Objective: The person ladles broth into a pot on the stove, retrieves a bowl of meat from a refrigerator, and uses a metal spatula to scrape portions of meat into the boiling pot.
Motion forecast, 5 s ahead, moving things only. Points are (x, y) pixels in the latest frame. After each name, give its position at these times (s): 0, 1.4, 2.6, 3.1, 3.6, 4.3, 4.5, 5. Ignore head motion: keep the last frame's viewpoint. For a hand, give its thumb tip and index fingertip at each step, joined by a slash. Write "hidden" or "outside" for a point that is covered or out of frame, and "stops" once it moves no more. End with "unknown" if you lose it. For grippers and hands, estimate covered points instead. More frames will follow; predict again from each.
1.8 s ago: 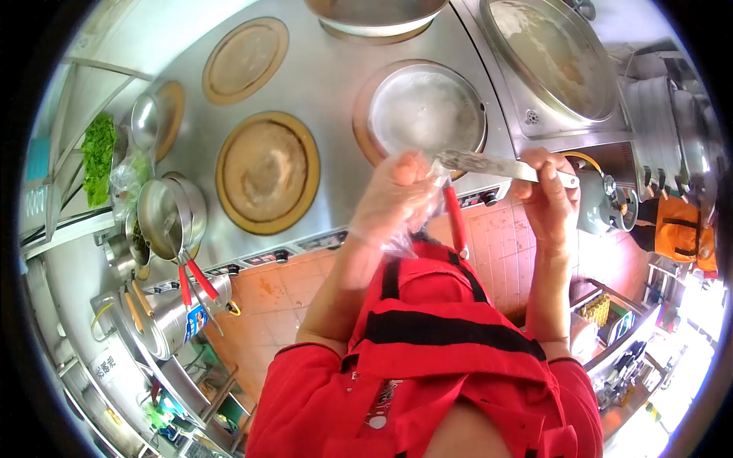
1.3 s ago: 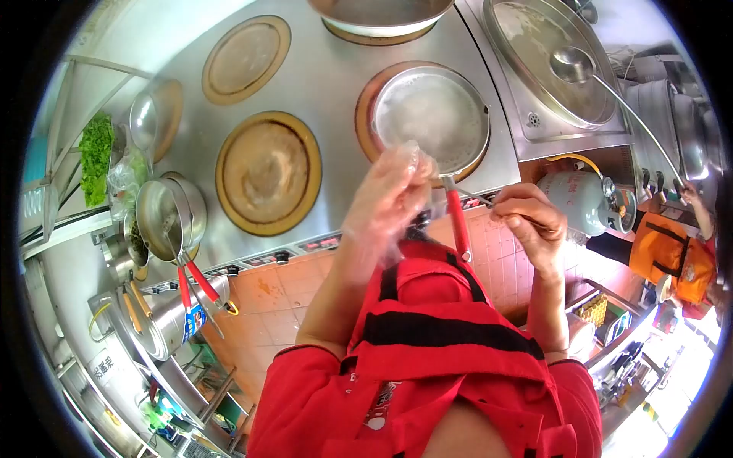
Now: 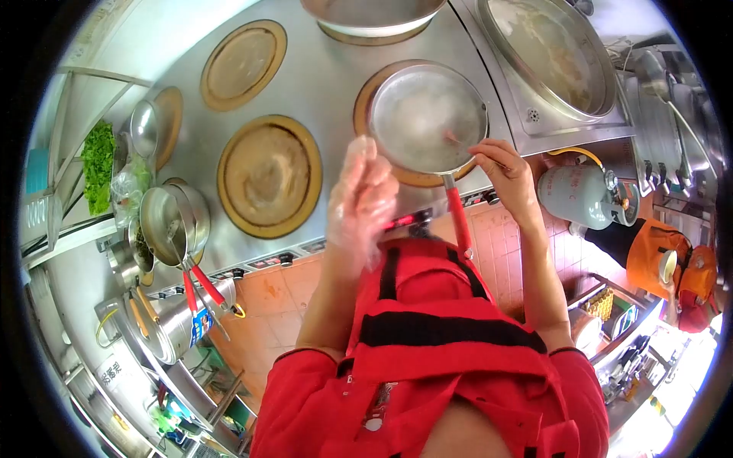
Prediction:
flat metal spatula: (468, 148) (490, 176) (479, 186) (468, 150) (482, 175) (473, 184) (471, 185) (479, 196)
lump of pink minced meat: (366, 183) (404, 187) (414, 187) (388, 185) (390, 187) (386, 178) (398, 176) (397, 176)
left hand: (352, 154)/(371, 163) (437, 192)/(426, 186) (448, 198)/(441, 193) (392, 174)/(391, 189) (341, 176)/(409, 179) (371, 151)/(389, 154) (388, 145)/(416, 129) (382, 145)/(398, 146)
right hand: (481, 158)/(477, 149) (526, 183)/(512, 173) (508, 169)/(490, 175) (482, 161)/(478, 151) (506, 166)/(488, 162) (500, 175)/(483, 174) (487, 185)/(477, 176) (498, 193)/(485, 190)

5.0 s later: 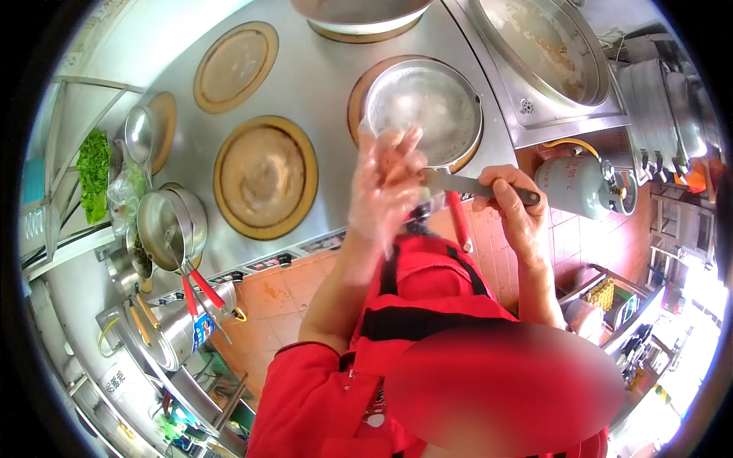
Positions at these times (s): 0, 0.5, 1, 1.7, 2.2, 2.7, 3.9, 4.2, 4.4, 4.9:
flat metal spatula: (476, 187) (478, 187) (486, 177) (480, 187) (481, 162) (467, 164) (458, 190) (509, 169) (500, 156) (493, 178)
lump of pink minced meat: (393, 169) (403, 177) (391, 171) (393, 169) (408, 169) (417, 164) (411, 190) (394, 162) (404, 164) (405, 167)
left hand: (377, 139)/(393, 139) (388, 137)/(400, 165) (388, 135)/(386, 150) (404, 148)/(403, 155) (440, 178)/(435, 168) (443, 165)/(436, 159) (412, 154)/(433, 179) (419, 152)/(408, 167) (439, 168)/(425, 170) (408, 139)/(417, 152)
right hand: (496, 184)/(483, 181) (500, 201)/(490, 190) (517, 185)/(504, 177) (501, 212)/(496, 203) (509, 161)/(490, 155) (508, 153)/(490, 157) (483, 195)/(475, 183) (551, 178)/(536, 168) (537, 161)/(527, 149) (517, 194)/(513, 185)

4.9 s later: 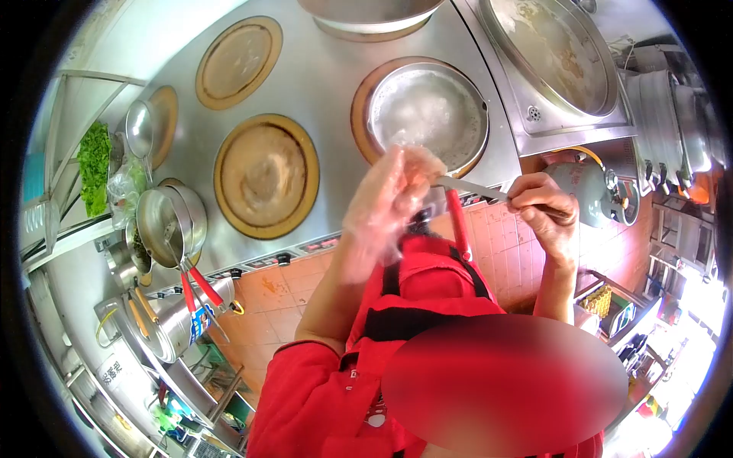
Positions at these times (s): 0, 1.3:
flat metal spatula: (496, 195) (477, 151)
left hand: (410, 151)/(420, 165) (353, 198)/(333, 210)
right hand: (519, 212)/(516, 203) (497, 167)/(491, 155)

